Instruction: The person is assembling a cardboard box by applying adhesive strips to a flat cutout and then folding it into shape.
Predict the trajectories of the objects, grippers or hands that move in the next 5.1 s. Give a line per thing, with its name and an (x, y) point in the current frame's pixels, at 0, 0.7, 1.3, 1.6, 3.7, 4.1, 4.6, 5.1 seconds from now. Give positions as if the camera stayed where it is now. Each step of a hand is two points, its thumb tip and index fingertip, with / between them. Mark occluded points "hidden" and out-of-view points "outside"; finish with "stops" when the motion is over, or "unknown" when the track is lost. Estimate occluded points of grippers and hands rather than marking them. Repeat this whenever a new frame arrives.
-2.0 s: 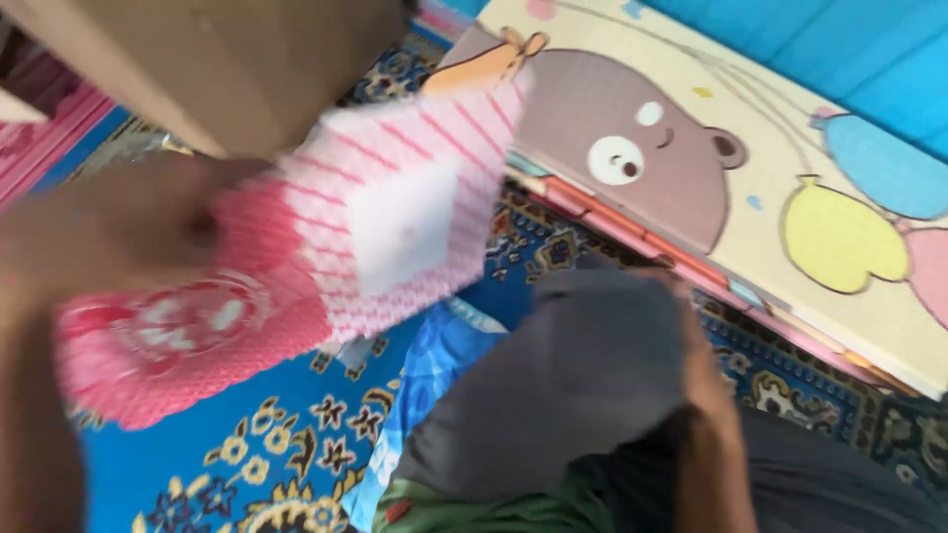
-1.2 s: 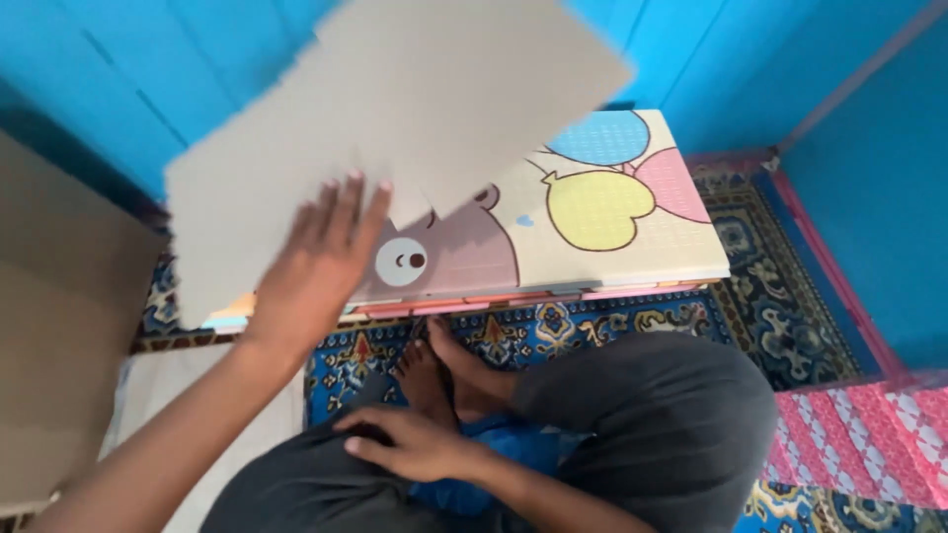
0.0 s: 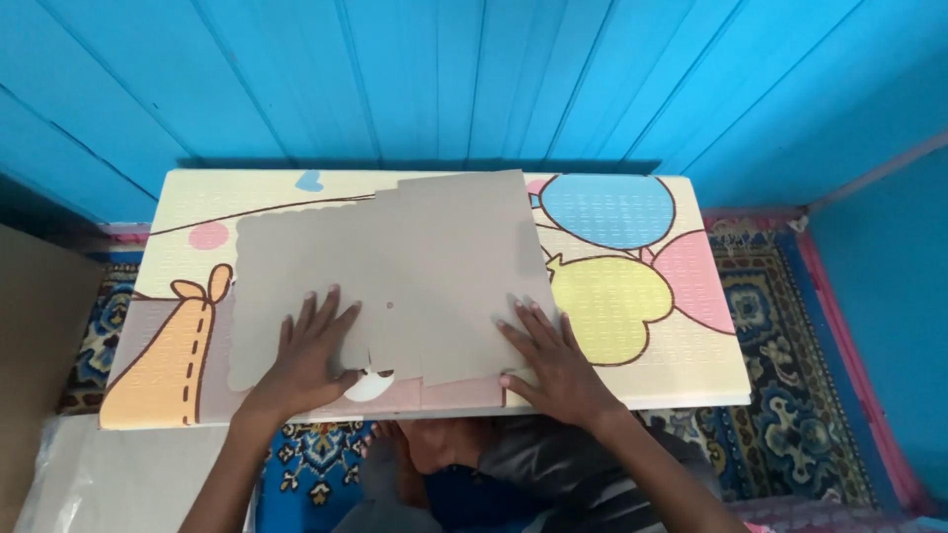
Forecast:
flat cardboard box cutout, grey with pink patterned side: (393, 289) (392, 285) (392, 288) (387, 298) (367, 274) stops
left hand: (354, 379)/(359, 311) (355, 374)/(346, 307) (376, 390)/(396, 326) (419, 398)/(440, 335) (388, 510)/(379, 497) (407, 453)/(400, 453) (457, 483)/(489, 459) (475, 392)/(488, 334)
right hand: (498, 379)/(498, 325) (491, 380)/(492, 320) (473, 398)/(480, 334) (466, 395)/(470, 330) (509, 386)/(503, 341) (502, 385)/(499, 340) (506, 378)/(500, 336) (501, 377)/(503, 334)

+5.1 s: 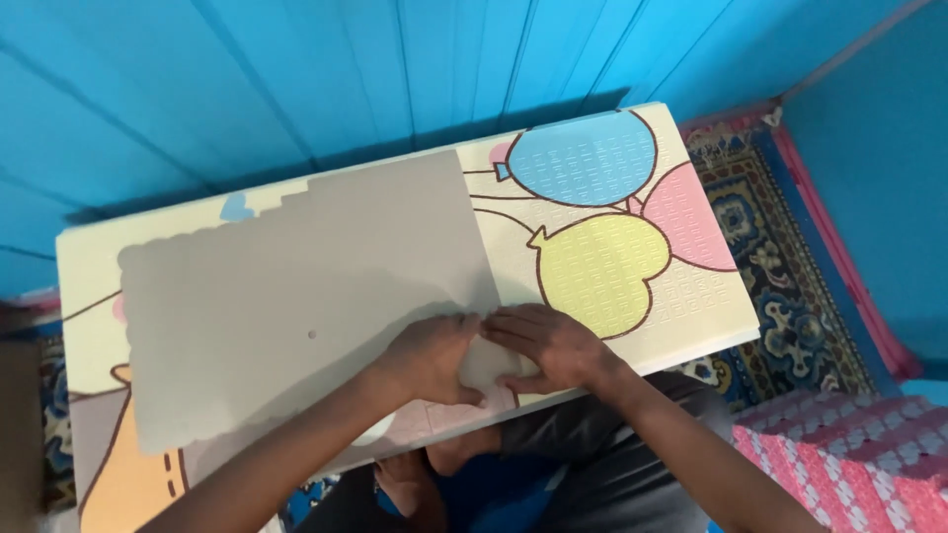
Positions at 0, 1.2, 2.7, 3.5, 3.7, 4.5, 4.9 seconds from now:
left hand: (474, 399)/(473, 331) (466, 356)/(468, 344) (460, 314)/(457, 273) (444, 309)/(443, 263) (432, 307)/(442, 260) (437, 308)/(429, 261) (436, 305)/(429, 261)
right hand: (498, 378)/(489, 331) (511, 335)/(493, 328) (476, 349)/(472, 307) (466, 357)/(478, 301) (466, 323)/(462, 269) (477, 311)/(463, 284) (507, 366)/(488, 355)

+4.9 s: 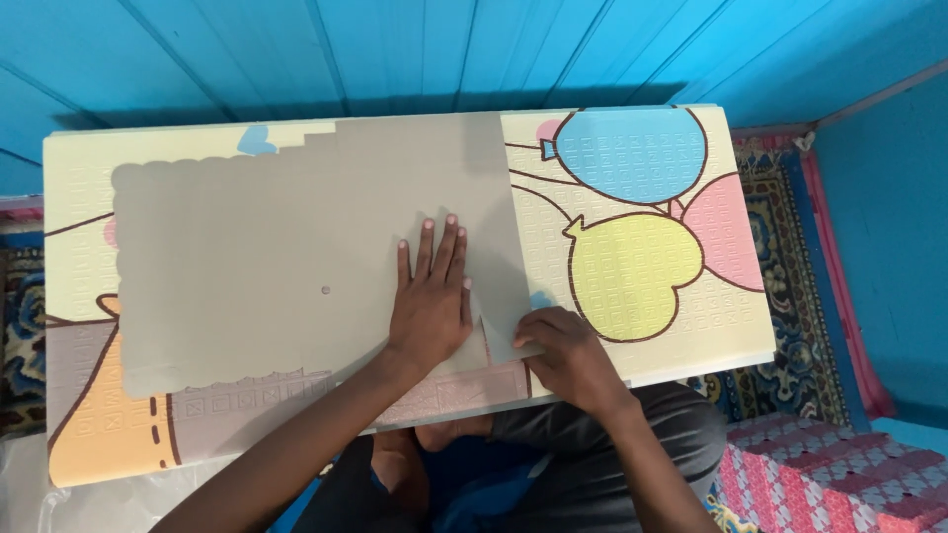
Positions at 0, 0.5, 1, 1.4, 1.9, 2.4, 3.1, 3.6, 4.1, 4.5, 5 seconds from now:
left hand: (465, 280)/(464, 232) (463, 280)/(464, 232) (464, 279)/(463, 233) (462, 278)/(464, 232) (464, 279)/(462, 231) (464, 277)/(462, 231) (495, 300)/(465, 234) (469, 278)/(467, 236) (462, 278)/(461, 233) (452, 271)/(458, 230) (426, 293)/(435, 245)
right hand: (528, 353)/(513, 339) (512, 298)/(519, 273) (512, 296)/(525, 280) (516, 315)/(541, 286) (512, 289)/(525, 262) (527, 338)/(527, 328) (510, 304)/(523, 246) (537, 342)/(526, 323) (510, 287)/(531, 252) (506, 315)/(519, 272) (500, 368)/(506, 351)

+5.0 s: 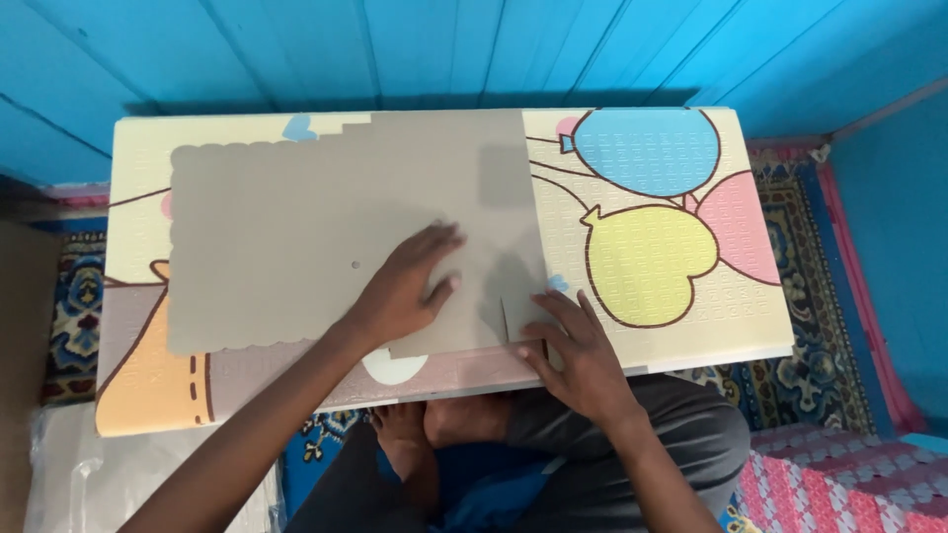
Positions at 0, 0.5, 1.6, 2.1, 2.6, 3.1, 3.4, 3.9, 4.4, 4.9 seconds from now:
flat cardboard box cutout, grey with pink patterned side: (357, 234) (358, 235) (429, 221) stops
left hand: (450, 274)/(459, 229) (424, 363)/(420, 294) (497, 337)/(491, 283) (490, 332)/(486, 285) (499, 338)/(490, 291) (487, 301)/(496, 293) (490, 300)/(497, 297) (482, 286)/(488, 291) (489, 278)/(500, 250) (489, 279)/(490, 247)
right hand: (519, 347)/(524, 332) (471, 364)/(465, 295) (535, 325)/(536, 280) (555, 343)/(552, 277) (563, 314)/(549, 288) (559, 311)/(543, 283) (555, 311)/(533, 284) (548, 286)/(541, 279) (550, 267)/(538, 253) (537, 281)/(526, 248)

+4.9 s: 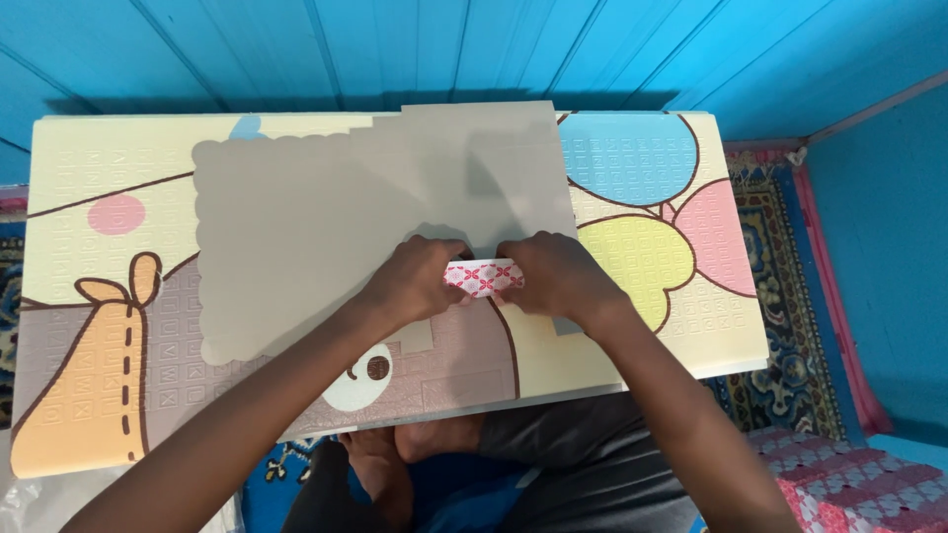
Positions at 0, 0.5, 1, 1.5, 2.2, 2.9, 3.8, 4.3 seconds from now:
left hand: (461, 296)/(463, 262) (454, 295)/(457, 241) (448, 303)/(456, 264) (443, 295)/(429, 286) (449, 285)/(430, 224) (489, 285)/(441, 216) (460, 338)/(470, 325) (450, 271)/(443, 251)
right hand: (511, 297)/(500, 261) (509, 288)/(508, 249) (515, 301)/(511, 260) (543, 293)/(541, 278) (533, 280)/(539, 249) (503, 284)/(537, 219) (542, 326)/(531, 318) (535, 270)/(532, 247)

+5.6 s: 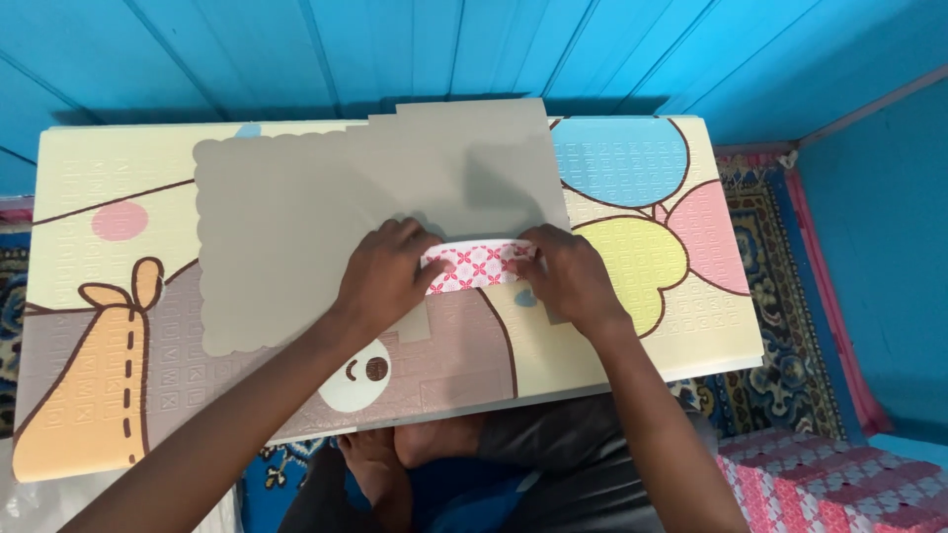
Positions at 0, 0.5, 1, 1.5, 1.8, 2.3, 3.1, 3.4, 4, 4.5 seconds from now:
left hand: (443, 260)/(439, 248) (451, 317)/(452, 309) (438, 281)/(445, 270) (479, 334)/(481, 276) (483, 342)/(479, 276) (482, 342)/(480, 278) (400, 259)/(402, 219) (400, 259)/(401, 216) (431, 287)/(403, 215) (430, 291)/(401, 216)
right hand: (525, 265)/(521, 248) (533, 304)/(526, 289) (520, 279)/(520, 259) (507, 273)/(517, 222) (485, 286)/(492, 238) (483, 291)/(497, 242) (497, 334)/(491, 317) (502, 314)/(492, 294) (491, 260)/(490, 217) (512, 273)/(535, 213)

